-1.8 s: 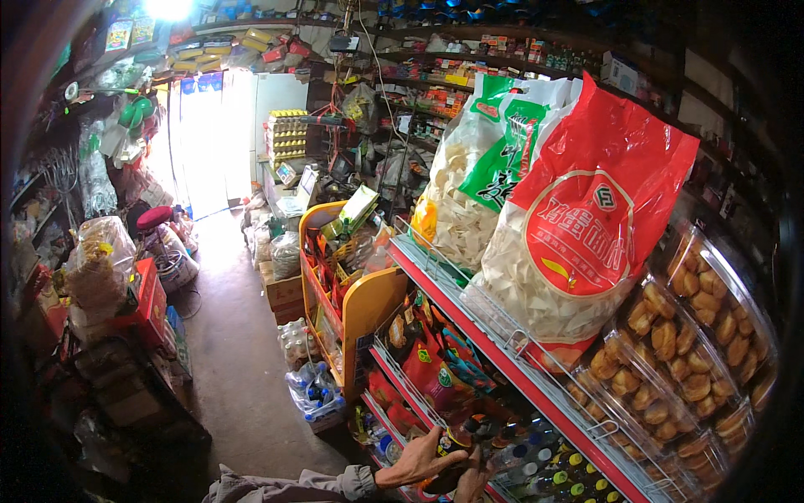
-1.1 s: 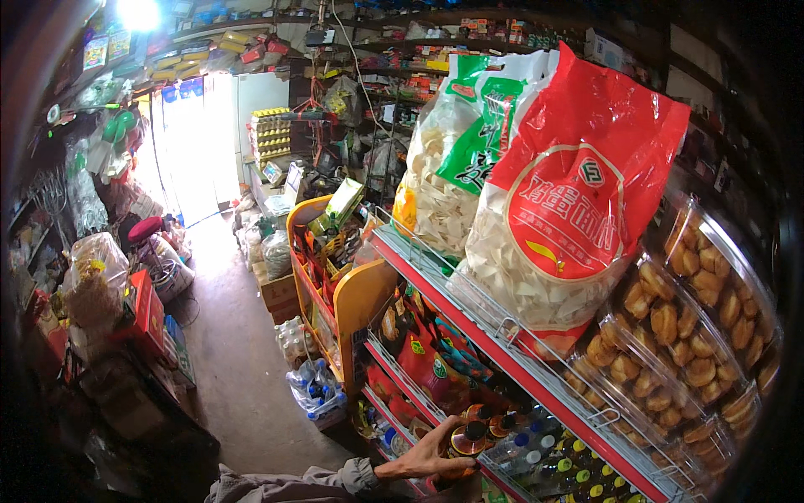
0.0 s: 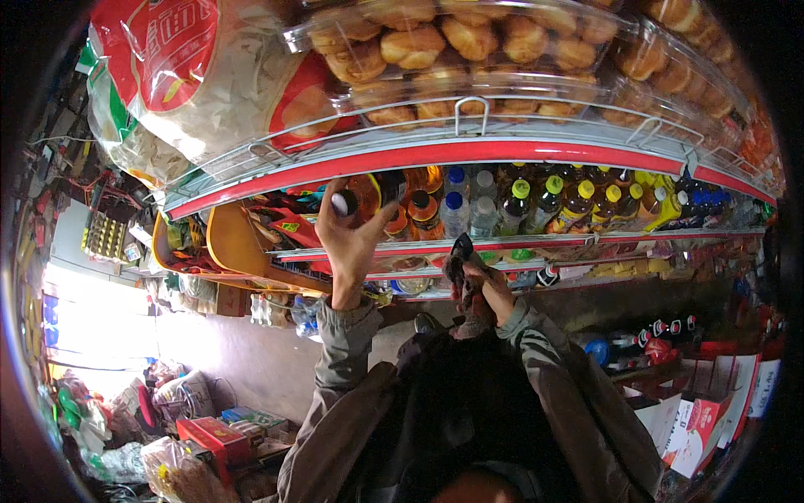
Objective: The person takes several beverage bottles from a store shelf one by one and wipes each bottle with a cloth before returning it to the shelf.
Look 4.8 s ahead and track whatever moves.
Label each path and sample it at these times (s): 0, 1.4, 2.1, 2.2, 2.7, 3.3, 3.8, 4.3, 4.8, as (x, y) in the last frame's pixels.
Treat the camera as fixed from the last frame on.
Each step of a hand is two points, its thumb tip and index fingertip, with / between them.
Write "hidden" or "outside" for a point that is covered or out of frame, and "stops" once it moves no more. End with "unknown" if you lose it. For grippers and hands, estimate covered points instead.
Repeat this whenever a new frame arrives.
dark grey-brown cloth: (465, 284) (486, 287) (503, 284) (502, 285) (497, 285) (499, 289) (489, 290) (451, 283) (425, 314)
black-capped orange drink bottle: hidden hidden hidden hidden hidden hidden hidden (392, 219) (351, 271)
left hand: (391, 204)/(360, 176) (404, 144)/(402, 150) (414, 133)/(411, 136) (415, 132)/(413, 134) (410, 130)/(408, 129) (412, 118)/(411, 115) (371, 125)/(369, 117) (324, 231)/(328, 222) (296, 279)/(292, 267)
right hand: (471, 267)/(458, 265) (491, 260)/(474, 261) (508, 260)/(495, 266) (510, 258)/(495, 260) (501, 264)/(489, 272) (503, 271)/(491, 274) (487, 273)/(481, 278) (459, 248)/(432, 245) (420, 270)/(404, 258)

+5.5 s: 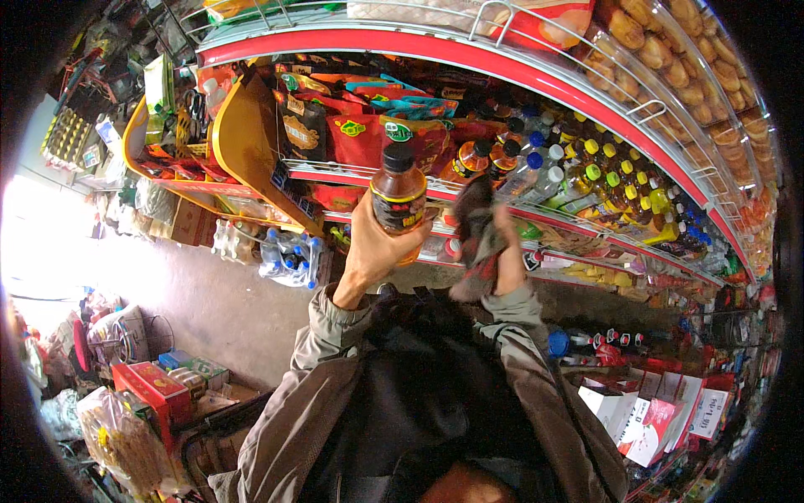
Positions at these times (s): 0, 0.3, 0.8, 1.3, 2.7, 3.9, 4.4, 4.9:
dark grey-brown cloth: (476, 236) (446, 189) (436, 180) (422, 267) (498, 256) (538, 269) stops
black-capped orange drink bottle: (398, 201) (434, 232) (412, 198) (400, 190) (515, 113) hidden hidden hidden
left hand: (431, 225)/(414, 192) (449, 258)/(429, 211) (444, 230)/(402, 191) (434, 221)/(399, 168) (508, 134)/(501, 96) (454, 67)/(459, 57) (469, 66)/(471, 57) (478, 63)/(477, 54)
right hand: (503, 213)/(472, 206) (444, 196)/(449, 169) (448, 181)/(432, 164) (433, 209)/(407, 195) (517, 240)/(489, 232) (557, 245)/(539, 243) (562, 249)/(544, 245) (553, 251)/(538, 246)

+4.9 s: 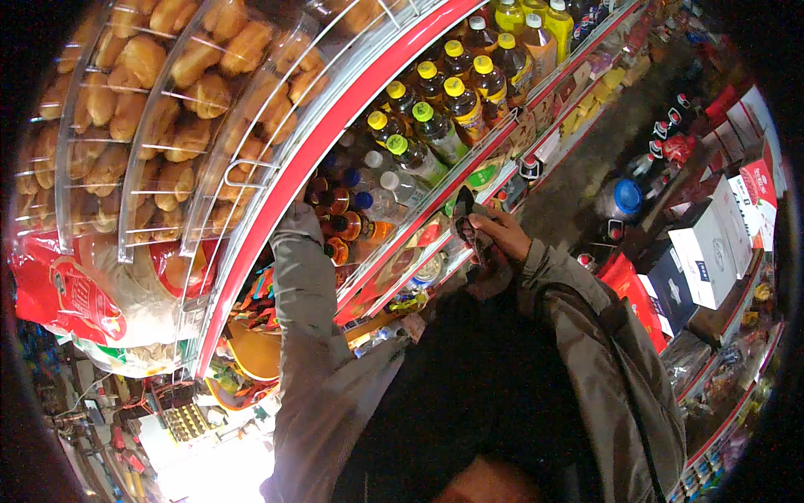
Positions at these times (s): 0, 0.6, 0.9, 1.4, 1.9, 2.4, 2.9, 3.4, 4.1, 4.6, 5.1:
dark grey-brown cloth: (480, 245) (457, 243) (391, 199) (451, 221) (483, 245) (472, 267) (477, 217) (423, 204) (464, 275) (466, 263) (469, 261)
black-capped orange drink bottle: hidden hidden (333, 228) (400, 240) (430, 225) (424, 230) (401, 225) (451, 245) (385, 250) (385, 246) (312, 180)
left hand: (287, 160)/(280, 154) (277, 210)/(269, 203) (298, 260)/(283, 245) (364, 258)/(345, 235) (392, 253)/(393, 199) (459, 224)/(410, 206) (429, 228)/(383, 217) (484, 271)/(429, 227) (357, 246)/(343, 220) (375, 254)/(339, 219) (306, 196)/(275, 186)
right hand: (473, 215)/(465, 219) (448, 215)/(440, 212) (387, 232)/(378, 180) (429, 181)/(419, 179) (485, 202)/(467, 179) (456, 208)/(422, 211) (474, 186)/(455, 194) (446, 199)/(426, 194) (435, 236)/(412, 248) (447, 217)/(422, 230) (457, 225)/(436, 244)

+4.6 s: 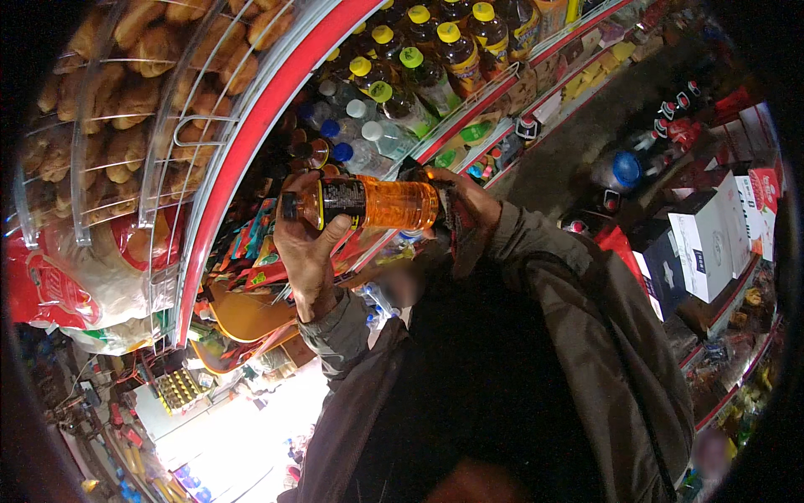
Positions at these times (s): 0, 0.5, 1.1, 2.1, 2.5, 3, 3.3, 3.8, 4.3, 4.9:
dark grey-brown cloth: (454, 224) (456, 222) (471, 211) (480, 197) (485, 195) (485, 191) (471, 195) (446, 224) (463, 233) (376, 176)
black-capped orange drink bottle: (363, 204) (285, 133) hidden hidden hidden hidden hidden hidden hidden hidden
yellow-capped iced tea bottle: hidden hidden hidden hidden hidden hidden hidden (346, 219) (378, 219) (402, 228)
left hand: (350, 214)/(312, 174) (278, 150)/(245, 142) (305, 101)/(282, 95) (297, 89)/(277, 76) (307, 73)/(279, 59) (278, 88)/(255, 84) (247, 150)/(230, 150) (281, 249)/(277, 237) (391, 243)/(348, 194) (452, 238)/(412, 195)
right hand: (434, 173)/(407, 186) (445, 182)/(422, 202) (467, 168)/(450, 189) (477, 155)/(461, 175) (485, 151)/(467, 169) (487, 151)/(473, 172) (466, 162)/(458, 181) (414, 160)/(389, 185) (444, 190)/(414, 193) (387, 177)/(361, 140)

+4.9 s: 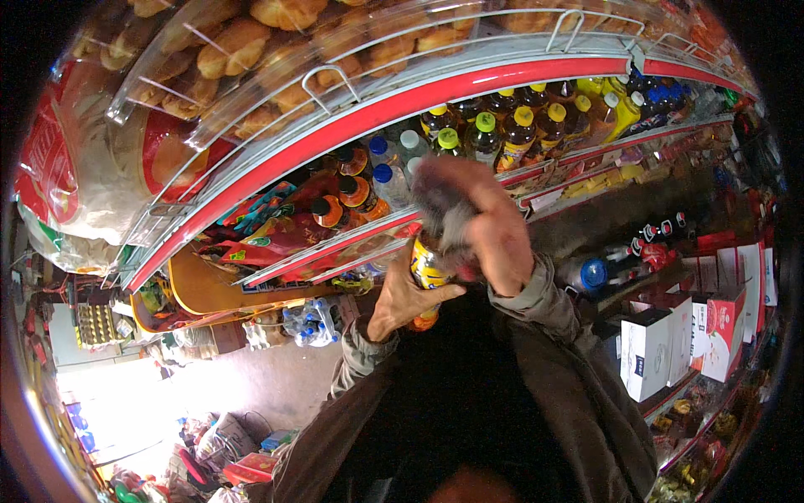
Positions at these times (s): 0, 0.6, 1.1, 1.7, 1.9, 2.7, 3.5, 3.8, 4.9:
dark grey-brown cloth: (446, 216) (467, 253) (463, 269) (490, 236) (475, 261) (496, 266) (504, 256) stops
yellow-capped iced tea bottle: (430, 267) (441, 232) (424, 249) (435, 253) (430, 237) (345, 132) hidden hidden hidden
left hand: (460, 289)/(433, 238) (477, 268)/(420, 215) (461, 268)/(434, 219) (437, 287)/(424, 232) (443, 269)/(424, 220) (371, 138)/(350, 111) (360, 99)/(344, 77) (370, 148)/(346, 116) (379, 120)/(384, 89)
right hand: (460, 222)/(442, 178) (451, 256)/(458, 196) (450, 255)/(432, 230) (497, 237)/(489, 199) (486, 231)/(471, 209) (509, 231)/(475, 238) (522, 231)/(493, 229) (527, 237)/(498, 238) (521, 232)/(490, 231)

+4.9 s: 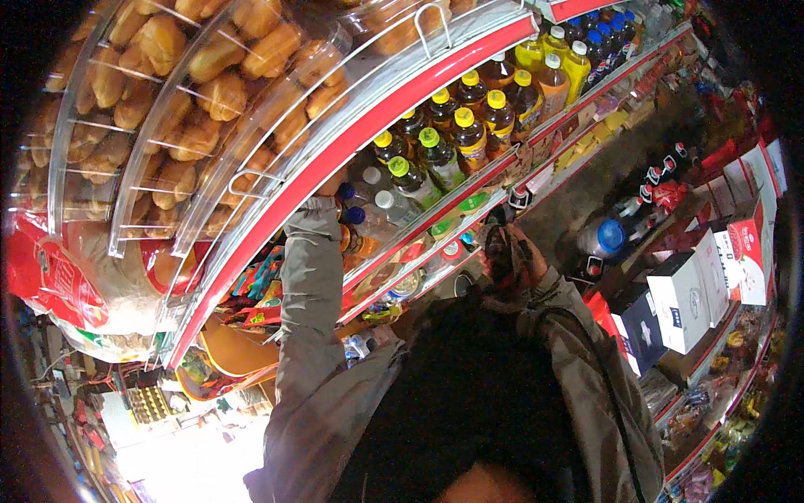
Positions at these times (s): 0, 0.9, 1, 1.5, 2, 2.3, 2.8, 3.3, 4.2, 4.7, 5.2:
dark grey-brown cloth: (502, 257) (507, 254) (507, 253) (504, 254) (503, 250) (505, 253) (503, 253) (500, 252) (505, 261) (502, 255) (529, 242)
left hand: (348, 162)/(341, 132) (348, 149)/(332, 121) (342, 141)/(325, 114) (340, 142)/(323, 117) (344, 153)/(325, 128) (346, 157)/(325, 132) (349, 163)/(327, 138) (350, 166)/(330, 141) (363, 228)/(360, 210) (460, 249)/(465, 233) (497, 221)/(496, 208)
right hand: (510, 225)/(480, 233) (514, 224)/(487, 237) (516, 222)/(488, 240) (515, 223)/(487, 235) (512, 223)/(486, 234) (515, 218)/(486, 240) (511, 223)/(485, 239) (510, 224)/(483, 241) (513, 229)/(494, 246) (511, 223)/(492, 241) (540, 215)/(518, 222)

